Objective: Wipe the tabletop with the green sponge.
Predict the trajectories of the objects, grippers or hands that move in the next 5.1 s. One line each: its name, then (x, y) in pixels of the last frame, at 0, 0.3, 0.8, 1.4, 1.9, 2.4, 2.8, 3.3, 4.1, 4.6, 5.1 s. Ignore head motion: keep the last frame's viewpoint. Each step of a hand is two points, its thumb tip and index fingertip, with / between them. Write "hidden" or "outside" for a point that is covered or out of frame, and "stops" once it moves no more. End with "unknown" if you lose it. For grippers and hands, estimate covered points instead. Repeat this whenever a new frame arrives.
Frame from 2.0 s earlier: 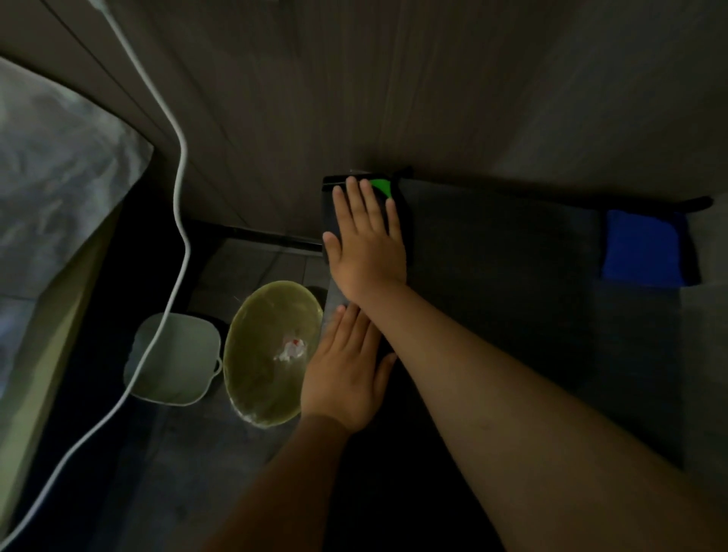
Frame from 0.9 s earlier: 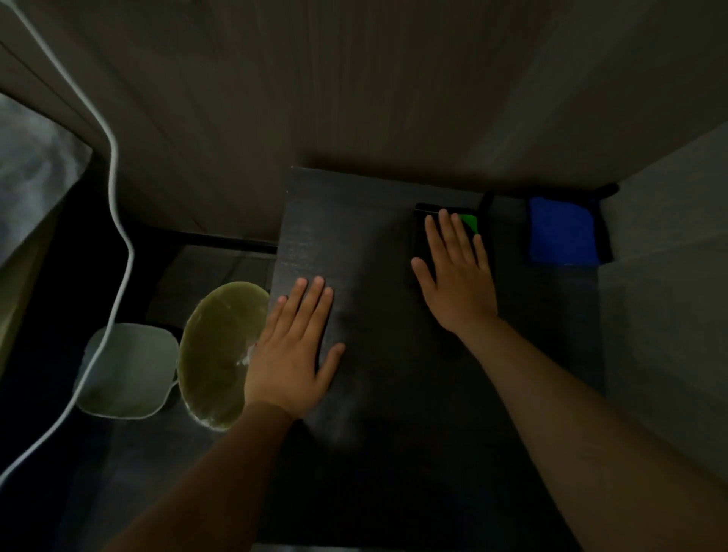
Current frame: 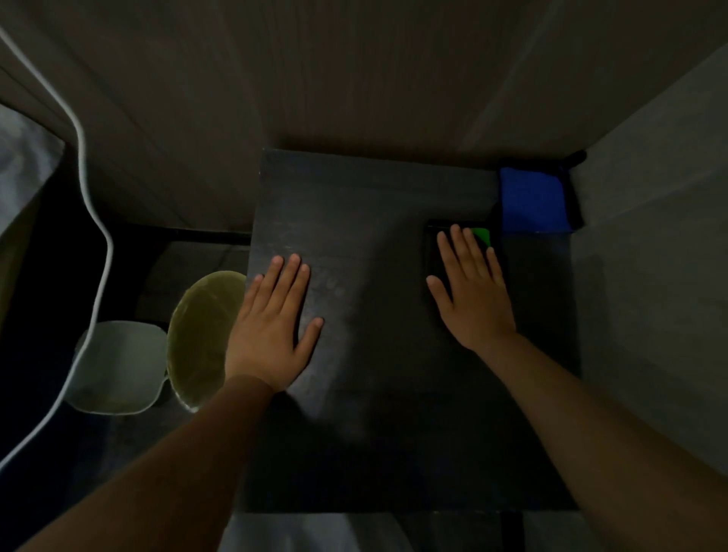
black and green sponge: (464, 262) (485, 280) (540, 281) (545, 300) (473, 298) (359, 287) (290, 293) (306, 325) (413, 318) (519, 309) (549, 306)
left hand: (321, 313)/(301, 264) (321, 315)/(301, 264) (324, 314)/(304, 264) (322, 312)/(304, 263) (324, 315)/(298, 262) (300, 317)/(291, 273) (250, 306)/(251, 264) (285, 296)/(289, 263) (312, 269)/(315, 237) stops
right hand: (431, 274)/(446, 230) (454, 292)/(464, 247) (511, 288)/(522, 247) (516, 282)/(552, 258) (439, 290)/(476, 262) (320, 290)/(351, 251) (249, 300)/(269, 255) (267, 353)/(282, 298) (378, 333)/(391, 288) (483, 313)/(505, 274) (518, 304)/(544, 272)

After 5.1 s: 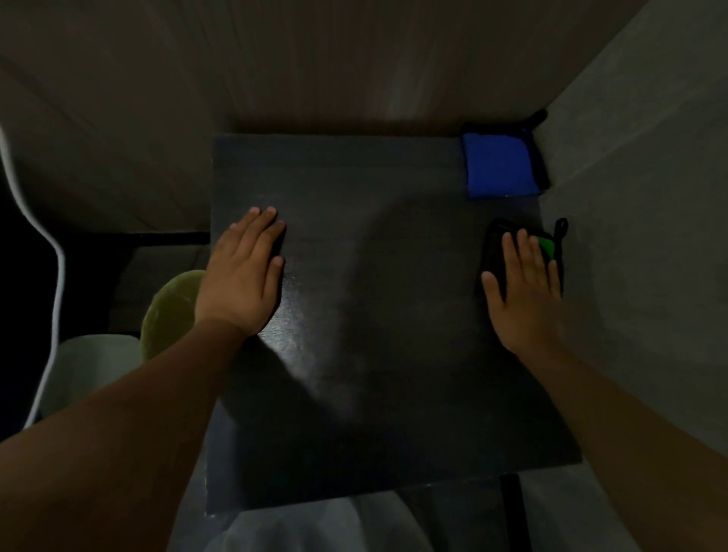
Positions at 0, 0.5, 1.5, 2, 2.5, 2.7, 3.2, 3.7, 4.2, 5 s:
black and green sponge: (520, 269) (529, 304) (391, 322) (346, 333) (268, 358) (254, 366) (261, 389) (326, 366) (400, 346) (516, 341)
left hand: (278, 255)/(276, 221) (277, 256)/(276, 223) (279, 253)/(276, 220) (275, 251)/(275, 220) (267, 241)/(275, 218) (265, 242)/(274, 219) (272, 248)/(277, 220) (268, 253)/(276, 221) stops
right hand: (490, 270)/(513, 235) (497, 303)/(526, 270) (349, 328)/(380, 287) (303, 343)/(332, 297) (220, 364)/(252, 320) (209, 388)/(229, 336) (237, 419)/(223, 368) (298, 392)/(291, 339) (369, 365)/(371, 315) (481, 344)/(503, 304)

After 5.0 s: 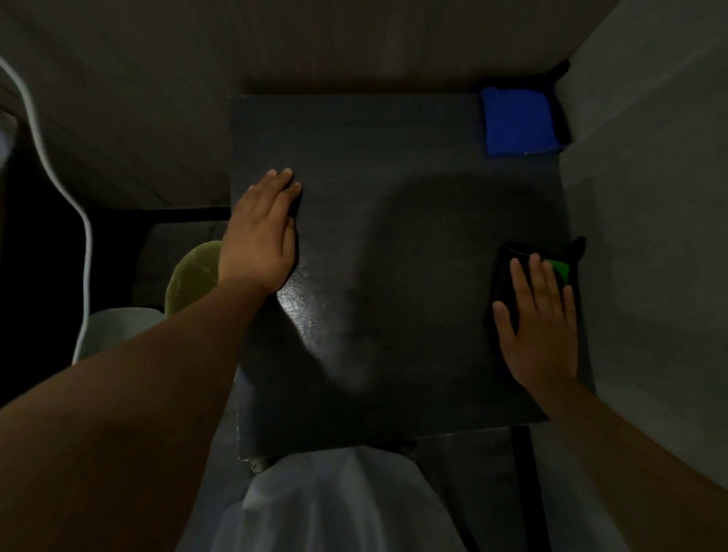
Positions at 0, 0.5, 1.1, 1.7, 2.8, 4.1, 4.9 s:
black and green sponge: (535, 296) (550, 330) (438, 341) (332, 351) (285, 417) (538, 376) (544, 315)
left hand: (287, 217)/(294, 184) (290, 218)/(293, 184) (290, 218)/(294, 184) (289, 215)/(293, 182) (291, 268)/(297, 232) (293, 273)/(298, 234) (296, 274)/(298, 235)
right hand: (500, 301)/(522, 261) (521, 318)/(552, 289) (404, 343)/(432, 305) (289, 365)/(307, 315) (252, 449)/(246, 394) (506, 381)/(515, 339) (509, 313)/(536, 278)

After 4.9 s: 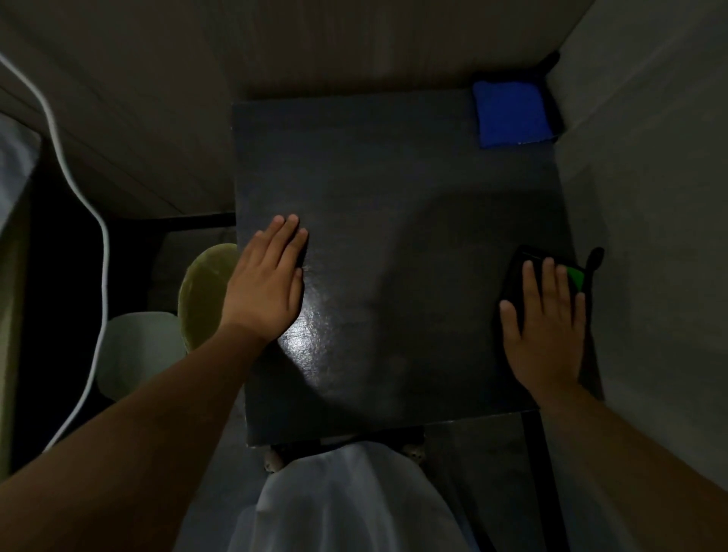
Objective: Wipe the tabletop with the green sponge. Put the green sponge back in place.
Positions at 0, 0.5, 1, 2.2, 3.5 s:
black and green sponge: (544, 300) (512, 221) (481, 191) (476, 193) (511, 92)
left hand: (298, 267)/(299, 230) (301, 268)/(301, 231) (301, 272)/(299, 236) (445, 175)/(436, 188) (479, 85)/(474, 88)
right hand: (508, 299)/(534, 265) (473, 225)/(499, 188) (445, 207)/(458, 161) (503, 193)/(518, 192) (569, 89)/(569, 75)

